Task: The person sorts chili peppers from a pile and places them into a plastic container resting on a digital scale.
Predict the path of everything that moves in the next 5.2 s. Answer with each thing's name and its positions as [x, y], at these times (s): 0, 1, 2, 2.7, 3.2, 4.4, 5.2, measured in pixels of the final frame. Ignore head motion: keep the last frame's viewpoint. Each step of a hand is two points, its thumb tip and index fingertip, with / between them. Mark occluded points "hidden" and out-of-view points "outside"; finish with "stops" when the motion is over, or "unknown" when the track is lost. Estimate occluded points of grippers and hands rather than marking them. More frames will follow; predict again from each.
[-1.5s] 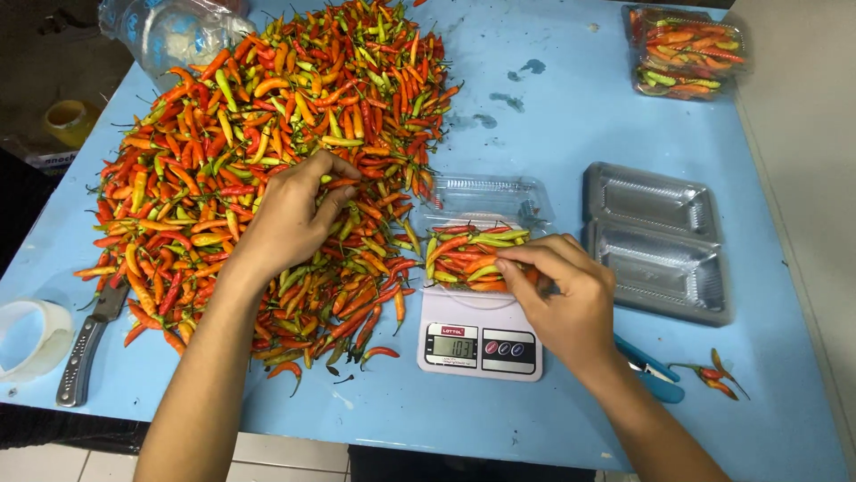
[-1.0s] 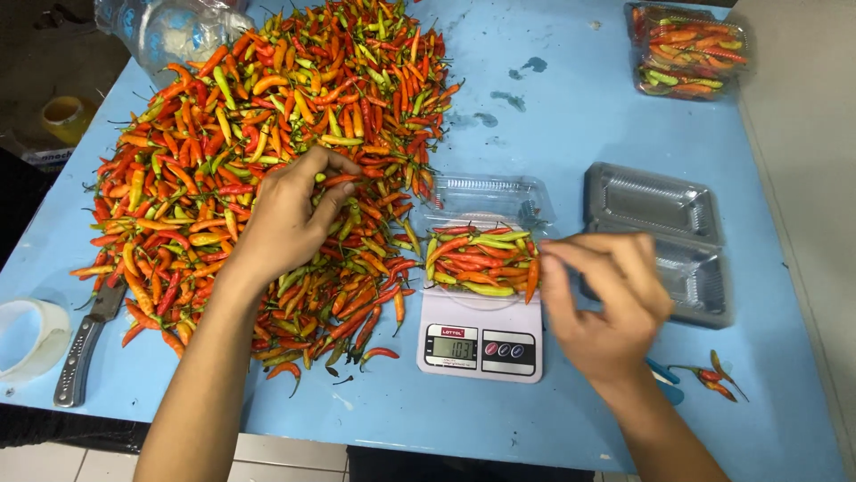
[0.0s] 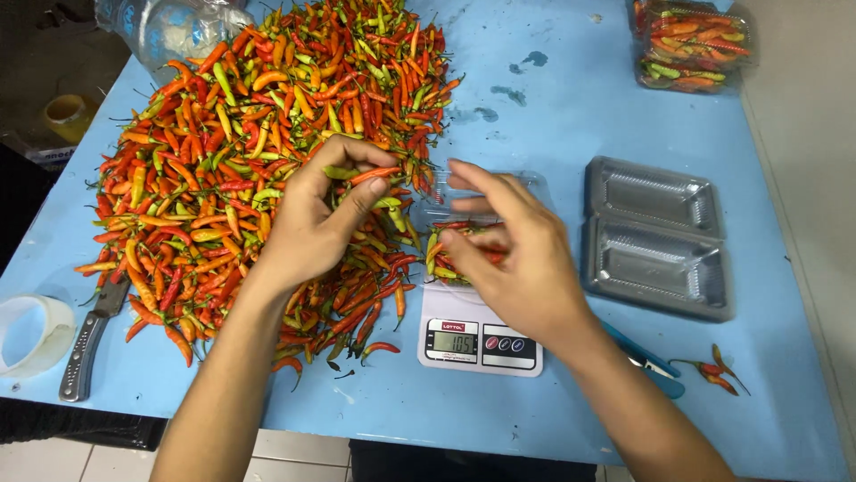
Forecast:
green chili pepper: [340, 173] [331, 174] [405, 201] [372, 192] [398, 206] [400, 194] [410, 193]
red-orange chili pepper: [374, 174] [378, 167] [449, 198] [419, 188] [443, 205] [441, 229] hidden
yellow-green chili pepper: [387, 202] [385, 198] [451, 233] [496, 263] stops
left hand: [382, 179]/[388, 161] [367, 166]/[376, 155] [439, 199]/[450, 188] [410, 192]/[415, 183] [433, 206]/[441, 197] [433, 188]/[444, 194] [445, 191]/[448, 192]
right hand: [447, 234]/[450, 166] [466, 197]/[463, 169] [453, 242]/[460, 225] [500, 266]/[514, 255] [548, 231]/[547, 214] [567, 208]/[556, 202] [602, 195]/[595, 189]

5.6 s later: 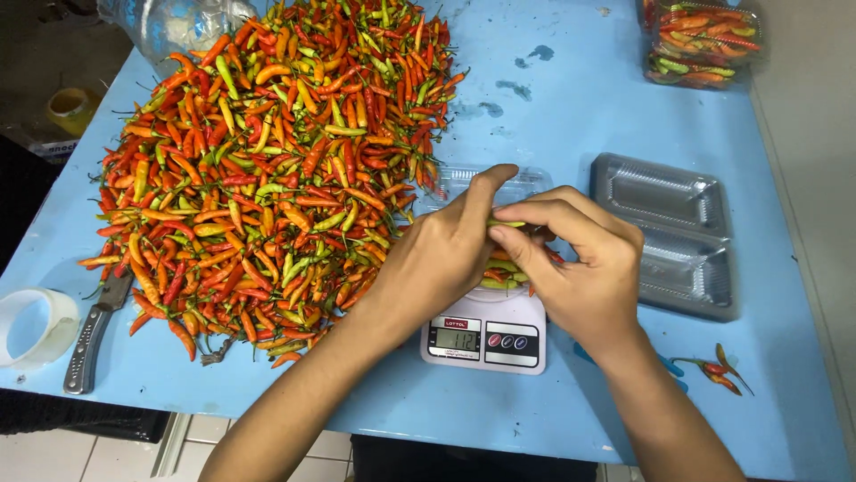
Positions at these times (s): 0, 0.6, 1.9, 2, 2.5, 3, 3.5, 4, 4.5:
orange chili pepper: hidden hidden hidden hidden hidden hidden hidden [555, 254] [555, 233]
left hand: [495, 230]/[509, 175] [449, 201]/[459, 176] [398, 170]/[393, 153] [347, 153]/[344, 147] [334, 167]/[330, 166] [428, 179]/[437, 179] [439, 183]/[449, 188] [438, 185]/[448, 188] [457, 213]/[451, 207]
right hand: [495, 223]/[500, 217] [540, 230]/[540, 221] [634, 181]/[629, 180] [628, 183]/[625, 179] [598, 190]/[593, 181] [492, 222]/[488, 211] [512, 265]/[521, 251] [566, 261]/[582, 256] [572, 241]/[580, 235]

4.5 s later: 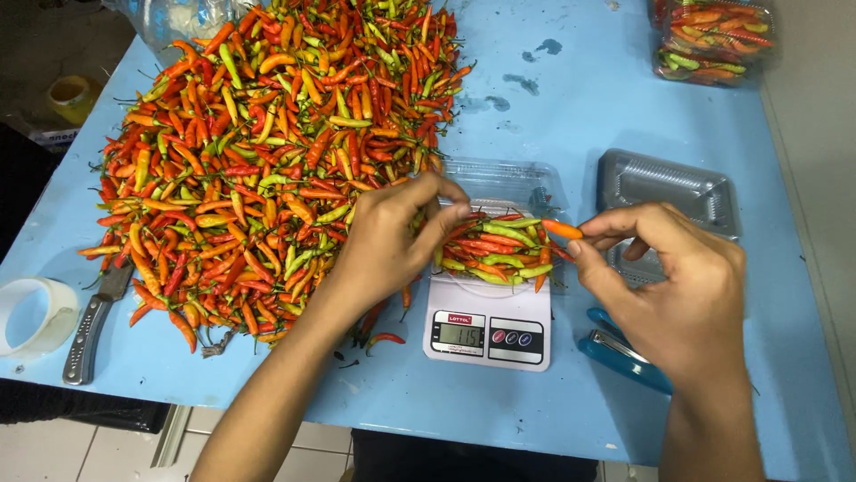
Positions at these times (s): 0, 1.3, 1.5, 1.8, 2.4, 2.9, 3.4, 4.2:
clear plastic clamshell container: [495, 222] [495, 222] [495, 222] [495, 222] [495, 222] [495, 222] [495, 222] [499, 243]
orange chili pepper: [563, 230] [566, 228] [567, 229] [565, 229] [495, 235] hidden hidden hidden
pale green chili pepper: hidden hidden [479, 231] [476, 230] [407, 221] hidden hidden hidden
left hand: [463, 209]/[457, 203] [488, 247]/[462, 256] [463, 235]/[447, 229] [457, 234]/[438, 230] [387, 225]/[375, 226] [331, 221]/[319, 203] [413, 203]/[412, 178] [469, 260]/[460, 211]
right hand: [580, 239]/[589, 232] [586, 241]/[591, 228] [585, 241]/[592, 229] [583, 240]/[587, 228] [513, 245]/[518, 239] [352, 264]/[341, 274] [586, 174]/[589, 165] [579, 239]/[573, 208]

